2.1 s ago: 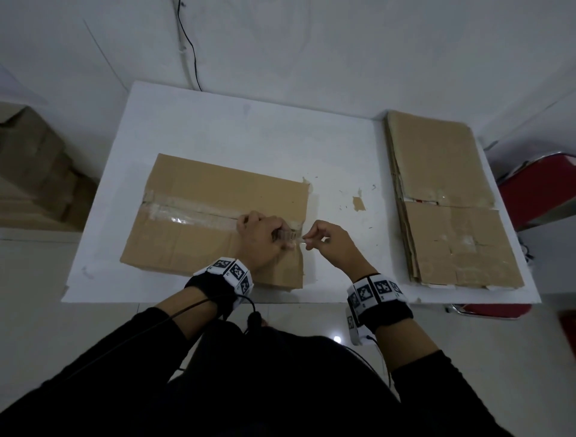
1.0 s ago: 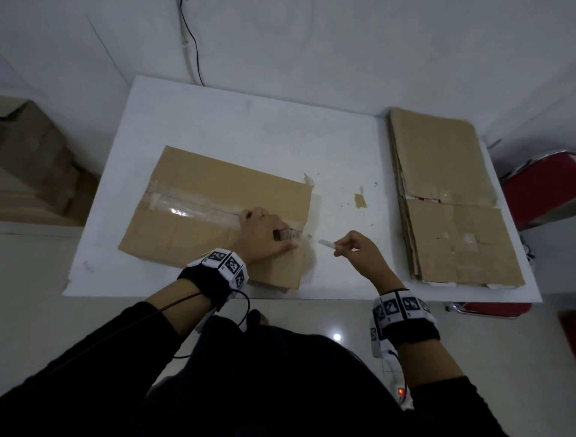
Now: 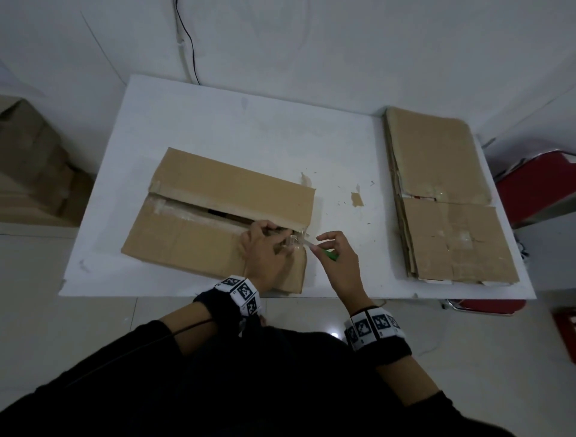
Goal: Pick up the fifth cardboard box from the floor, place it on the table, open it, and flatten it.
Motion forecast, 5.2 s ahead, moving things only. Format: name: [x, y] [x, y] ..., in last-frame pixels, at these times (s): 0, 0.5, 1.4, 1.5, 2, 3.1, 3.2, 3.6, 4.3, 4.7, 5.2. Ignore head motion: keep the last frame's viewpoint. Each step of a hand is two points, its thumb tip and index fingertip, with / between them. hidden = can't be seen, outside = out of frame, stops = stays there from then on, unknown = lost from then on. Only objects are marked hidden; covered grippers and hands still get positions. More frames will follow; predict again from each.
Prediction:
brown cardboard box with green print inside: [222, 220] [225, 220] [226, 212] [227, 200] [219, 206] [217, 198] [216, 198] [203, 181] [210, 167] [231, 170] [244, 155]
small green-handled knife: [322, 250] [320, 240] hidden hidden hidden hidden [343, 246] stops
left hand: [293, 246]/[292, 231] [291, 246]/[292, 218] [293, 235]/[267, 218] [294, 227]/[269, 209] [245, 252]/[236, 250] [118, 174]/[103, 148] [124, 183]/[104, 158] [78, 142]/[55, 120] [133, 166]/[166, 177] [226, 145]/[235, 149] [227, 174]/[232, 178]
right hand: [312, 245]/[319, 242] [311, 231]/[318, 233] [319, 193]/[310, 208] [331, 170]/[313, 172] [253, 174]/[290, 147] [258, 270]/[274, 232] [253, 272]/[265, 250] [236, 244]/[257, 249] [271, 181]/[265, 193] [271, 183]/[277, 178] [278, 177]/[284, 171]

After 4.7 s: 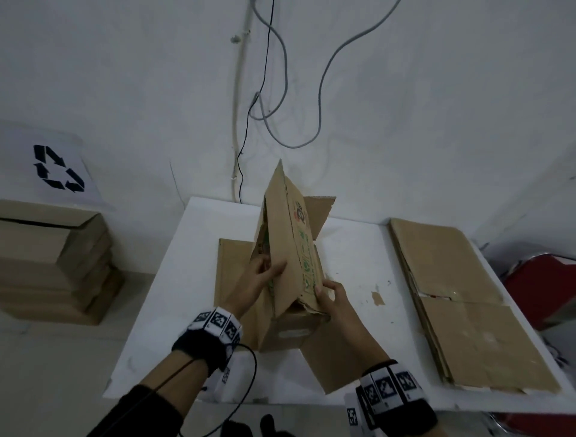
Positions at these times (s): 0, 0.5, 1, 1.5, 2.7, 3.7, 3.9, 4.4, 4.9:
brown cardboard box with green print inside: [284, 275] [296, 266] [279, 278] [272, 287] [270, 279] [270, 292] [270, 290] [274, 299] [291, 324]
left hand: [286, 258]/[285, 258] [289, 280]/[291, 283] [257, 264]/[250, 280] [254, 336]/[249, 318] [267, 278]/[264, 265] [254, 230]/[244, 216] [241, 238]/[235, 228] [232, 271]/[222, 284] [247, 297]/[246, 294]
right hand: [315, 286]/[318, 281] [324, 282]/[322, 275] [309, 265]/[311, 280] [289, 342]/[297, 324] [280, 278]/[286, 264] [292, 234]/[301, 221] [308, 247]/[314, 233] [326, 285]/[325, 294] [353, 312]/[346, 318]

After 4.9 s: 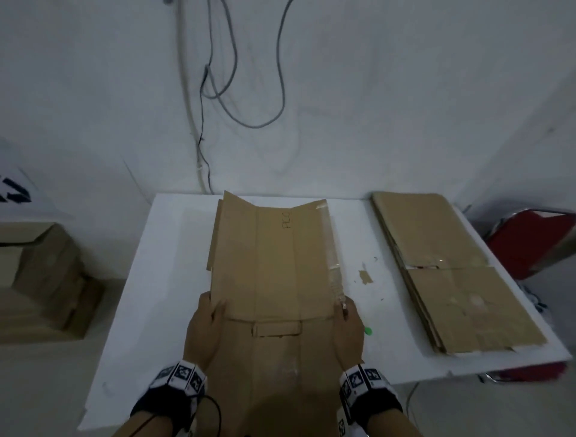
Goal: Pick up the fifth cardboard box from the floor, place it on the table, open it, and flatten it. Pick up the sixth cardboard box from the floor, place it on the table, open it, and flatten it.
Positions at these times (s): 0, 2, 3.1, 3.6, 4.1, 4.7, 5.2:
brown cardboard box with green print inside: [275, 320] [446, 270] stops
plain taped cardboard box: [32, 259] [32, 259] [32, 259] [32, 259] [32, 259] [10, 280] [35, 260]

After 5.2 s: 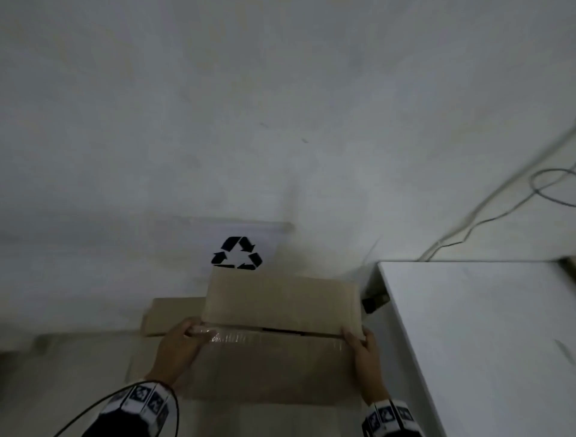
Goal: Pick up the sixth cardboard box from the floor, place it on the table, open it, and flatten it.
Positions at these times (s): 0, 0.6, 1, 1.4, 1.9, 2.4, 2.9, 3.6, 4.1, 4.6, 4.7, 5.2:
small green-handled knife: outside outside outside outside outside outside [574, 351] [559, 345] outside outside outside outside
plain taped cardboard box: [275, 335] [523, 364] [560, 401] [519, 360] [521, 372] [575, 402] [573, 407] [565, 401] [570, 404] [563, 399] [559, 398] [564, 396]
left hand: [217, 338]/[203, 329] [479, 328]/[467, 329] [526, 372]/[516, 364] [503, 331]/[483, 337] [532, 358]/[475, 346] [575, 393]/[536, 374] outside/[547, 355] outside/[545, 355] outside/[545, 356] [573, 384]/[543, 357] [569, 384]/[542, 357] outside/[561, 365]
right hand: [343, 328]/[354, 325] outside outside outside outside outside [568, 348]/[575, 354] [552, 343]/[564, 349] outside outside outside outside

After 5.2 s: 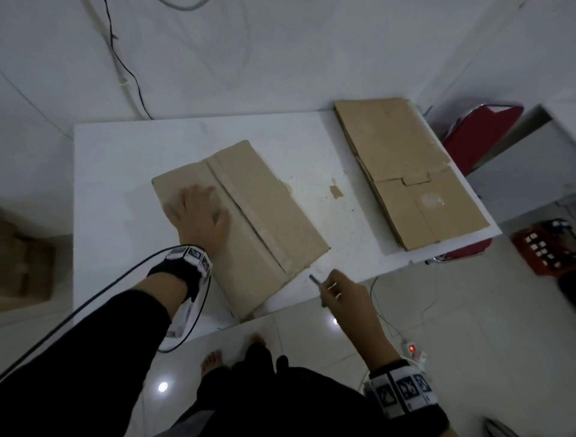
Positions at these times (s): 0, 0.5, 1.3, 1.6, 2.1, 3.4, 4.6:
small green-handled knife: [325, 287] [305, 261] [296, 288] [289, 302] [329, 288] [296, 302] [336, 287]
left hand: [227, 211]/[215, 192] [277, 302]/[276, 260] [270, 303]/[276, 267] [269, 300]/[277, 264] [273, 278]/[269, 282] [267, 284]/[274, 268] [272, 260]/[272, 258]
right hand: [319, 290]/[326, 298] [303, 258]/[307, 263] [298, 284]/[303, 294] [290, 295]/[296, 303] [332, 289]/[333, 295] [292, 299]/[301, 309] [327, 285]/[333, 284]

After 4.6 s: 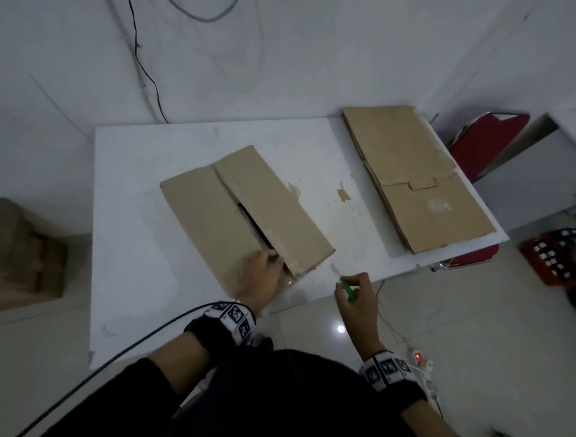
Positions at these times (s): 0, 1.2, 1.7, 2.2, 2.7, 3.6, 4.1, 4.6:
small green-handled knife: [345, 285] [318, 253] [322, 246] [320, 254] [322, 260] [313, 261] [340, 262] [325, 271]
plain taped cardboard box: [247, 225] [229, 239] stops
left hand: [282, 260]/[281, 258] [290, 282]/[284, 244] [291, 285]/[286, 247] [289, 287]/[284, 250] [289, 289]/[283, 255] [299, 293]/[292, 256] [301, 285]/[294, 252] [307, 281]/[293, 247]
right hand: [336, 285]/[342, 284] [320, 253]/[320, 257] [321, 244]/[316, 247] [320, 257]/[316, 257] [322, 262]/[319, 262] [315, 262]/[314, 263] [343, 263]/[342, 265] [316, 272]/[322, 271]

